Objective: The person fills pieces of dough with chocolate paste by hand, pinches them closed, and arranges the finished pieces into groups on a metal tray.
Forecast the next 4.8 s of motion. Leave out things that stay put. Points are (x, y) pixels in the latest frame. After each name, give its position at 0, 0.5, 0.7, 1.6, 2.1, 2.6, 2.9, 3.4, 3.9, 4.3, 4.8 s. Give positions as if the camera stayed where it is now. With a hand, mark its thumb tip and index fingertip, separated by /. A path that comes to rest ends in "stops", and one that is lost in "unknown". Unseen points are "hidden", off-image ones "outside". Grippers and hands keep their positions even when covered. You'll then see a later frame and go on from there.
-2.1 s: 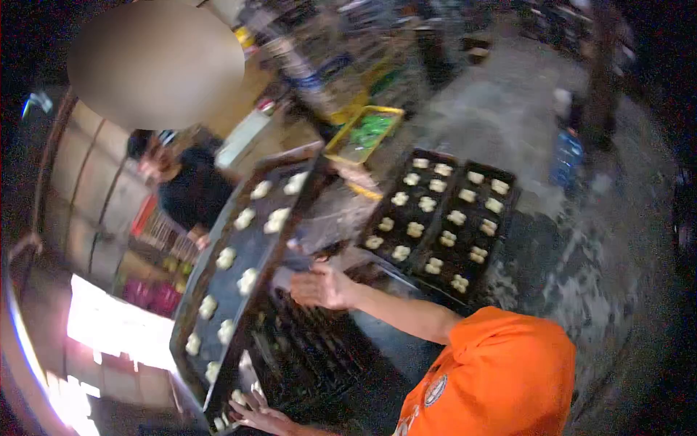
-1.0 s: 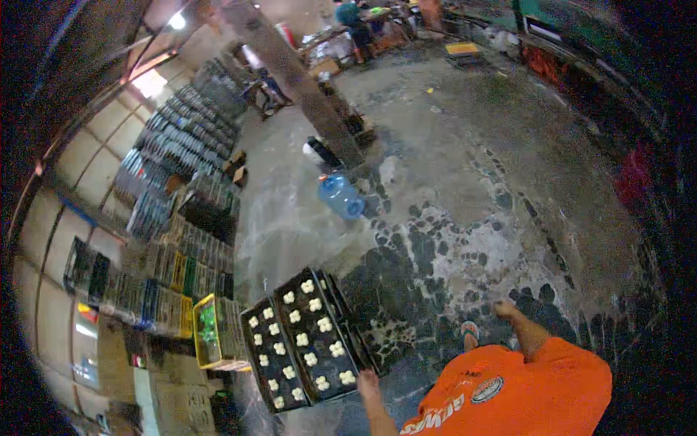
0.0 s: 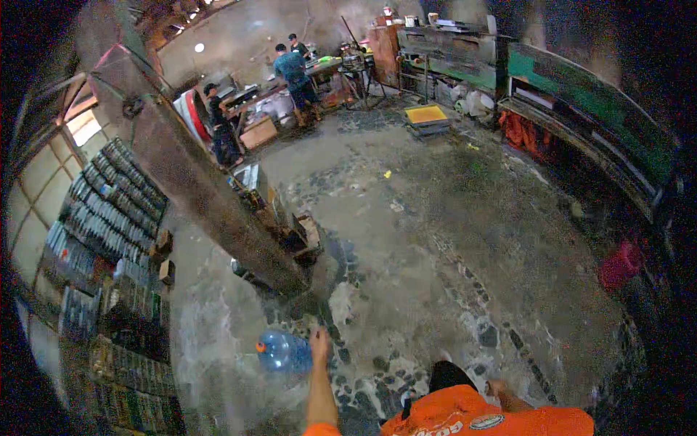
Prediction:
left hand: (322, 330)/(326, 332) (363, 288)/(364, 295) (358, 265)/(359, 274) (302, 167)/(303, 172) (293, 164)/(295, 168) (253, 137)/(254, 140) (264, 145)/(266, 149) (254, 144)/(256, 146) (232, 135)/(233, 138) (244, 113)/(246, 114) (245, 105)/(245, 106)
right hand: (486, 383)/(485, 387) (449, 252)/(450, 256) (420, 204)/(421, 207) (362, 165)/(363, 167) (307, 131)/(308, 134) (315, 136)/(315, 137) (300, 132)/(301, 133) (271, 124)/(272, 125) (277, 125)/(276, 126) (268, 119)/(268, 120) (247, 102)/(248, 103)

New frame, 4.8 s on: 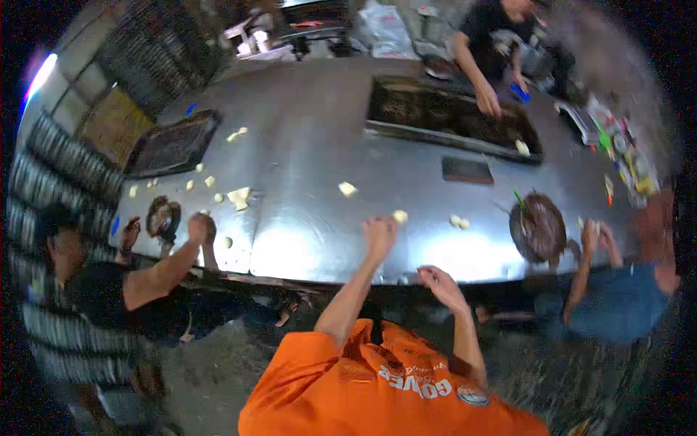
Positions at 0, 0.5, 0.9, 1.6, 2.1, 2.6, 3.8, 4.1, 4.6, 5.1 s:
small dough piece: (400, 217) (418, 231) (439, 224) (537, 226) (528, 226) (460, 202) (403, 230) hidden hidden hidden
left hand: (397, 225)/(392, 221) (419, 232)/(425, 222) (434, 220)/(438, 212) (476, 224)/(477, 224) (480, 219)/(478, 216) (445, 183)/(447, 177) (402, 235)/(387, 219) (369, 226)/(357, 216) (340, 225)/(332, 218) (351, 187)/(343, 187)
right hand: (422, 274)/(419, 272) (426, 223)/(423, 218) (449, 226)/(444, 220) (535, 231)/(536, 226) (532, 222)/(529, 219) (482, 202)/(473, 193) (417, 221)/(415, 219) (400, 240)/(397, 234) (396, 228)/(395, 222) (410, 236)/(413, 228)

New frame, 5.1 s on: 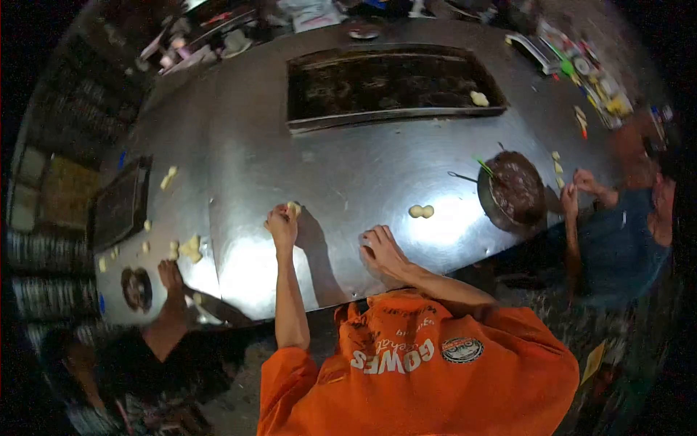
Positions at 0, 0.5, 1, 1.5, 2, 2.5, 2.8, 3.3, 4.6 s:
small dough piece: hidden (419, 210) (423, 214) (427, 219) (431, 223) stops
small dough piece: (293, 208) (413, 214) (470, 228) (505, 200) (496, 207) (440, 201) (402, 228) (354, 242) hidden
left hand: (292, 206)/(284, 206) (405, 214)/(403, 201) (464, 226)/(462, 223) (475, 218)/(471, 207) (490, 210)/(483, 192) (410, 206)/(401, 180) (404, 243)/(388, 209) (357, 252)/(352, 232) (299, 267)/(294, 255)
right hand: (369, 244)/(369, 234) (433, 216)/(432, 205) (479, 227)/(469, 220) (511, 205)/(508, 199) (507, 204)/(498, 197) (450, 219)/(444, 194) (412, 222)/(406, 212) (366, 239)/(358, 228) (364, 241)/(359, 235)

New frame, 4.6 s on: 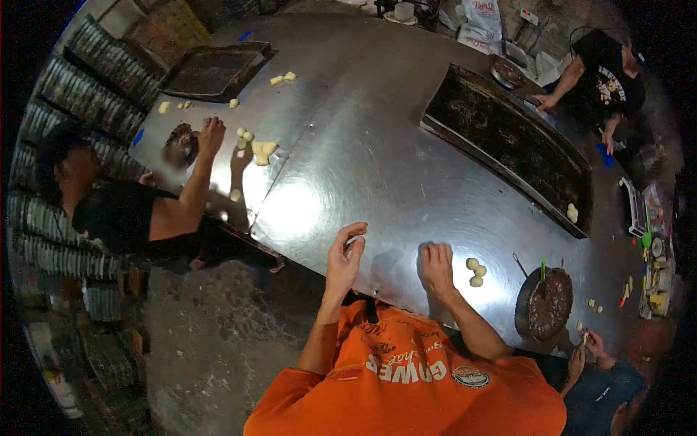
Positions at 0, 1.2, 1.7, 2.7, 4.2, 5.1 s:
cluster of dough balls: (476, 268) (477, 272) (480, 263) (454, 255) (448, 120) (448, 120)
large dough piece: (264, 152) (264, 152) (264, 152) (264, 152) (264, 152) (423, 219)
left hand: (363, 239)/(366, 226) (468, 279)/(476, 261) (471, 272)/(482, 257) (446, 276)/(457, 241) (334, 139)/(320, 132) (407, 209)/(409, 200)
right hand: (419, 257)/(419, 249) (476, 285)/(489, 279) (477, 274)/(484, 257) (461, 273)/(478, 252) (478, 260)/(483, 251) (434, 229)/(433, 223)

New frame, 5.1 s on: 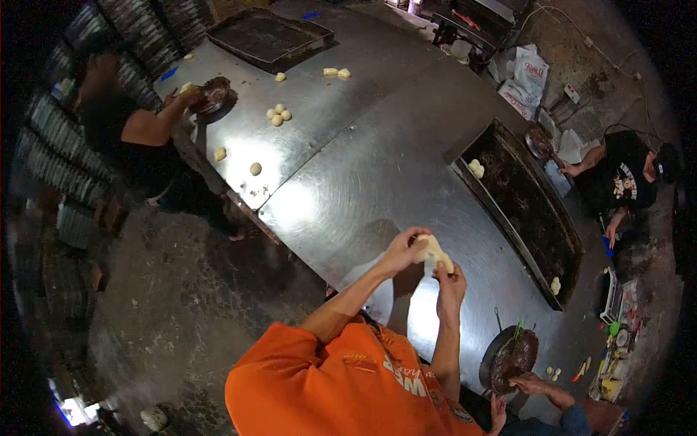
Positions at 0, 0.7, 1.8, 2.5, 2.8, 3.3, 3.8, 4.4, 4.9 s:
small dough piece: (344, 73) (344, 73) (335, 71) (419, 92) (477, 272) (493, 356) (502, 369) (507, 349) (490, 326)
left hand: (424, 240)/(427, 232) (414, 299)/(417, 282) (350, 74)/(337, 75) (403, 95)/(401, 94) (460, 271)/(465, 257) (479, 353)/(485, 341) (491, 353)/(496, 341) (509, 337)/(510, 326) (482, 333)/(499, 317)
right hand: (442, 265)/(441, 260) (455, 290)/(465, 279) (435, 348)/(445, 346) (457, 299)/(460, 295) (475, 288)/(472, 273) (493, 364)/(488, 350) (498, 371)/(501, 367) (506, 363)/(510, 350) (489, 331)/(497, 322)

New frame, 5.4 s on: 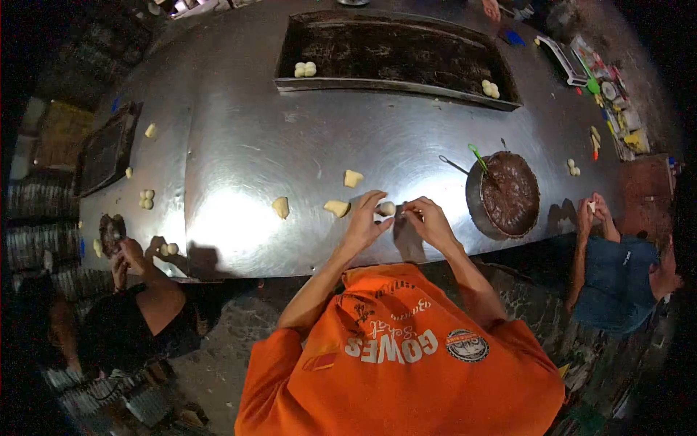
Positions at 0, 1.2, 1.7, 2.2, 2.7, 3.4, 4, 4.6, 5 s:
small dough piece: (387, 208) hidden hidden (403, 187) stops
small dough piece: (353, 178) (354, 177) (360, 180) (448, 213) (496, 207) (455, 191) (388, 205) hidden hidden
left hand: (390, 214)/(385, 192) (354, 181)/(348, 170) (354, 181)/(352, 171) (440, 209)/(436, 208) (462, 206)/(460, 200) (436, 179)/(436, 162) (385, 215)/(388, 195) (354, 212)/(347, 193) (337, 216)/(326, 203)
right hand: (407, 212)/(406, 207) (401, 192)/(403, 188) (394, 180)/(399, 165) (465, 214)/(453, 201) (500, 214)/(498, 206) (469, 208)/(466, 185) (404, 215)/(401, 201) (394, 224)/(396, 219) (395, 226)/(393, 219)

